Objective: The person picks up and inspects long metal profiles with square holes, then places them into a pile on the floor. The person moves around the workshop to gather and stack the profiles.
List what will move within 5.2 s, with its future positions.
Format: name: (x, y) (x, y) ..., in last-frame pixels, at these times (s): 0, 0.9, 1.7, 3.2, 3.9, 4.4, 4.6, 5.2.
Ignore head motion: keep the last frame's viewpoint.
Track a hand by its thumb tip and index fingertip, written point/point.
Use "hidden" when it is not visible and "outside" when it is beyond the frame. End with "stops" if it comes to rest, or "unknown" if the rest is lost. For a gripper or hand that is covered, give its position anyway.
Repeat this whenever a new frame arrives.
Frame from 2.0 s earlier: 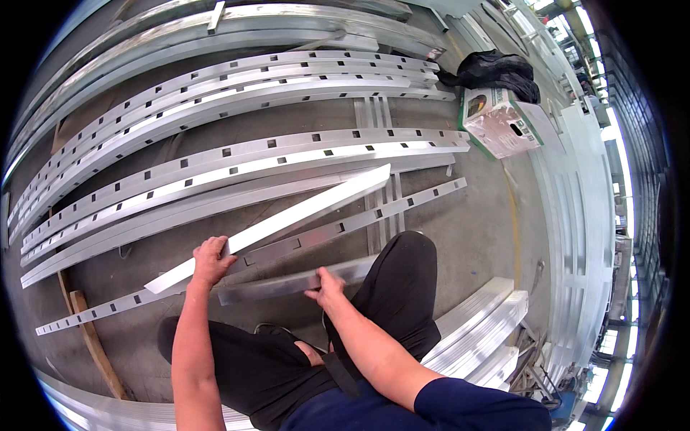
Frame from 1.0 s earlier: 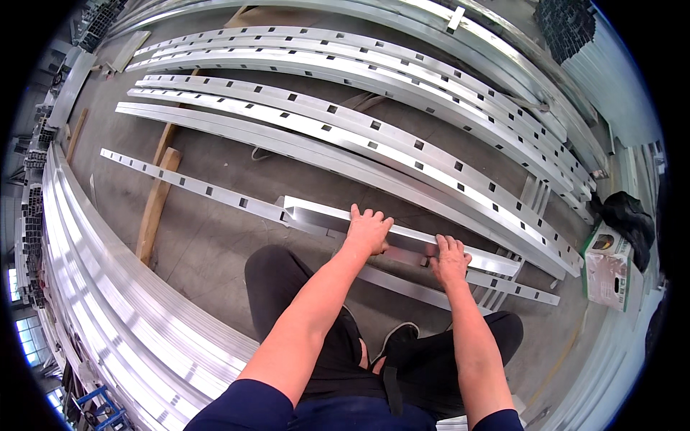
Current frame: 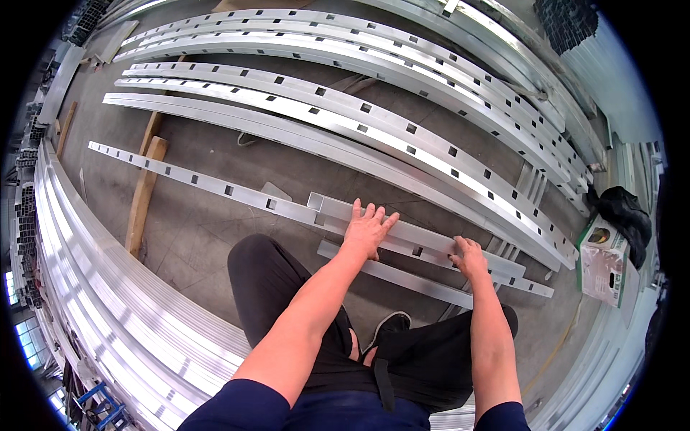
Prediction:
plain aluminium tube with angled end: (415, 235) (425, 242) (420, 243) (426, 256) (427, 254) (433, 262) stops
left hand: (376, 248)/(395, 214) (379, 236)/(399, 220) (334, 248)/(358, 217) (394, 274)/(410, 235) (391, 265)/(410, 236) (367, 270)/(384, 241) (369, 269)/(386, 239) (370, 264)/(389, 238)
right hand: (452, 261)/(456, 239) (454, 258)/(459, 241) (409, 254)/(427, 228) (443, 286)/(461, 255) (443, 285)/(459, 255) (431, 273)/(443, 255) (425, 283)/(446, 263) (420, 285)/(445, 265)

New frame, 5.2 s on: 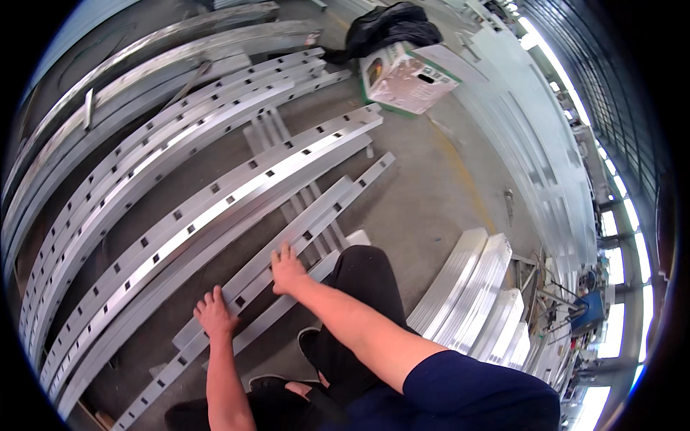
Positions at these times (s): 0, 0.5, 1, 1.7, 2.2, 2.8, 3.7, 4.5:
plain aluminium tube with angled end: (262, 261) (258, 266) (274, 246) (296, 290) (225, 361) (233, 346) (262, 344) (277, 324)
long aluminium profile with square holes: (199, 345) (202, 344) (207, 351) (224, 390) outside outside (234, 405) (226, 400)
left hand: (231, 316)/(217, 289) (217, 332)/(202, 303) (182, 388)/(147, 364) (192, 413)/(165, 403) (188, 407)/(167, 396) (213, 399)/(179, 374) (204, 422)/(177, 403) (198, 419)/(173, 400)
right hand: (278, 285)/(278, 250) (305, 231)/(313, 232) (338, 219)/(337, 205) (369, 264)/(366, 247) (395, 255)/(378, 240) (405, 230)/(386, 216) (346, 278)/(342, 259) (348, 295)/(345, 274)

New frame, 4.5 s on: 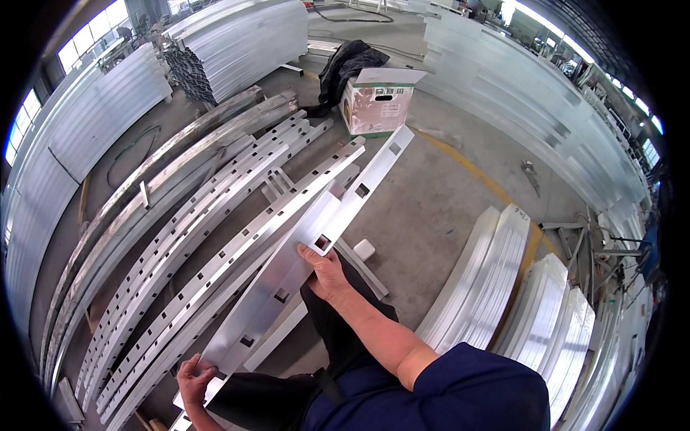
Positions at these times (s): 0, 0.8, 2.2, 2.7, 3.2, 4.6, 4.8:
plain aluminium tube with angled end: (267, 280) (253, 304) (176, 301) (243, 351) (170, 312) (242, 377) (252, 392)
plain rectangular aluminium tube: (282, 329) (282, 329) (282, 329) (298, 322) (239, 267) (290, 271) (277, 278)
long aluminium profile with square holes: (237, 353) (236, 355) (232, 320) (252, 299) stops
left hand: (215, 372)/(201, 356) (220, 371)/(202, 357) (202, 407)/(196, 416) (238, 412)/(220, 415) (210, 407)/(205, 415) (246, 426)/(228, 426) outside
right hand: (302, 247)/(303, 236) (307, 244)/(308, 231) (283, 244)/(279, 248) (309, 327)/(303, 318) (275, 278)/(273, 270) (342, 284)/(332, 262) (336, 281)/(322, 262)

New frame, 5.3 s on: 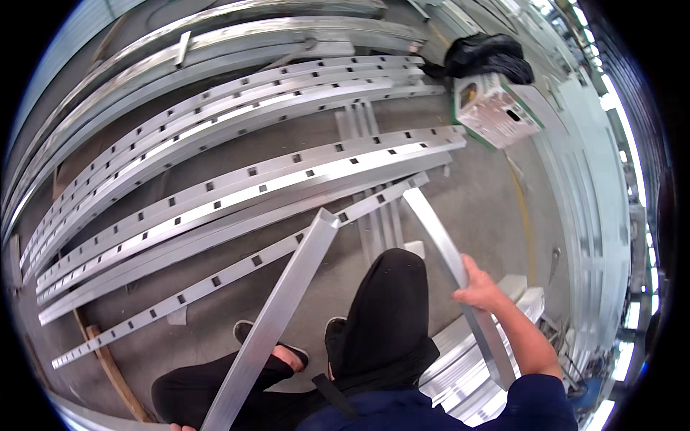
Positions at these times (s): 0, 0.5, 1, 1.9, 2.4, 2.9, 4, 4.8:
plain aluminium tube with angled end: (270, 323) (299, 276) (286, 244) (298, 241) (302, 246) (309, 254) (264, 367) (285, 356)
plain rectangular aluminium tube: (464, 282) (471, 347) (494, 345) (527, 328) (553, 325) (557, 311) (501, 279) (501, 268)
left hand: outside outside/(190, 419) (192, 382)/(175, 378) (190, 379)/(174, 372) unknown
right hand: (456, 294)/(465, 256) (464, 353)/(463, 323) (493, 348)/(482, 322) (554, 319)/(546, 305) (577, 237)/(554, 251) (569, 246)/(560, 244) (562, 201)/(551, 205) (575, 199)/(562, 202)

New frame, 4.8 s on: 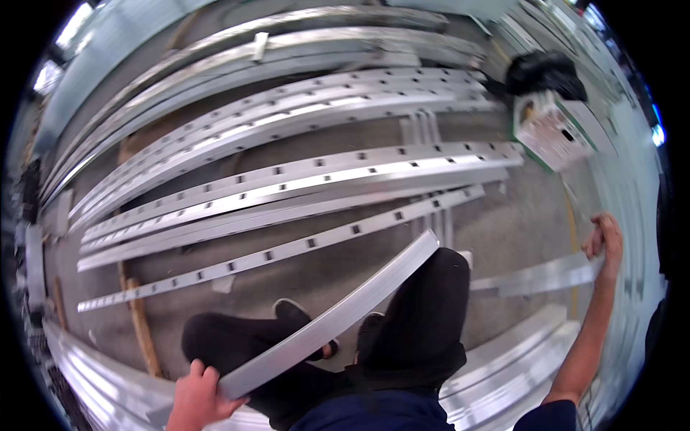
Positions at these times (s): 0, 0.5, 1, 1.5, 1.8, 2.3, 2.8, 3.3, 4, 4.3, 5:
plain aluminium tube with angled end: (318, 332) (371, 313) (377, 317) (429, 334) (388, 287) hidden hidden hidden hidden hidden (657, 186)
plain rectangular aluminium tube: (534, 279) (530, 260) (524, 269) (518, 269) (508, 305) (536, 372) (593, 369) hidden (640, 309) (623, 320) hidden
left hand: (245, 401)/(213, 385) (216, 384)/(203, 362) (208, 403)/(189, 375) outside/(209, 402) outside/(227, 407) outside/(183, 353) unknown
right hand: (606, 215)/(594, 219) (605, 201)/(597, 214) (581, 267)/(575, 276) (548, 264)/(542, 270) (527, 305)/(524, 303) (532, 421)/(539, 401) unknown

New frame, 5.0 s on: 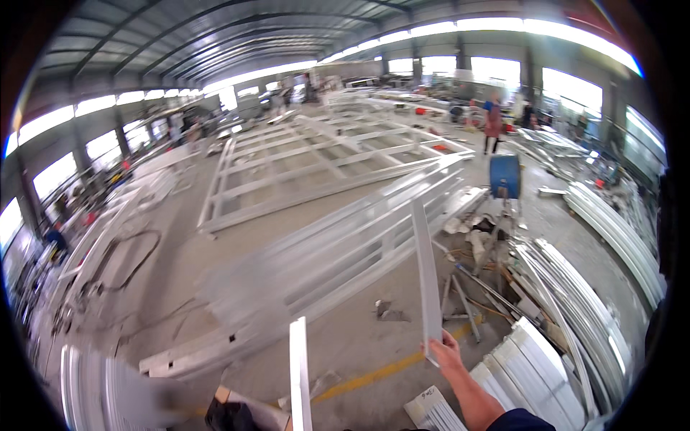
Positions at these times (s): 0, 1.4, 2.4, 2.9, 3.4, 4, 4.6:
plain aluminium tube with angled end: (300, 377) (480, 268) (444, 206) (422, 205) (373, 217) (318, 251) (295, 332)
plain rectangular aluminium tube: (428, 286) (493, 273) (455, 208) (429, 204) (382, 237) (326, 251) (270, 302)
left hand: outside (402, 280)/(402, 266) (404, 249)/(402, 250) (400, 239)/(389, 234) (377, 250)/(361, 250) (341, 278)/(323, 283) (337, 332)/(331, 347)
right hand: (431, 339)/(431, 333) (456, 276)/(461, 271) (439, 228)/(448, 224) (408, 223)/(406, 219) (380, 249)/(374, 245) (334, 268)/(324, 271) (295, 313)/(273, 324)

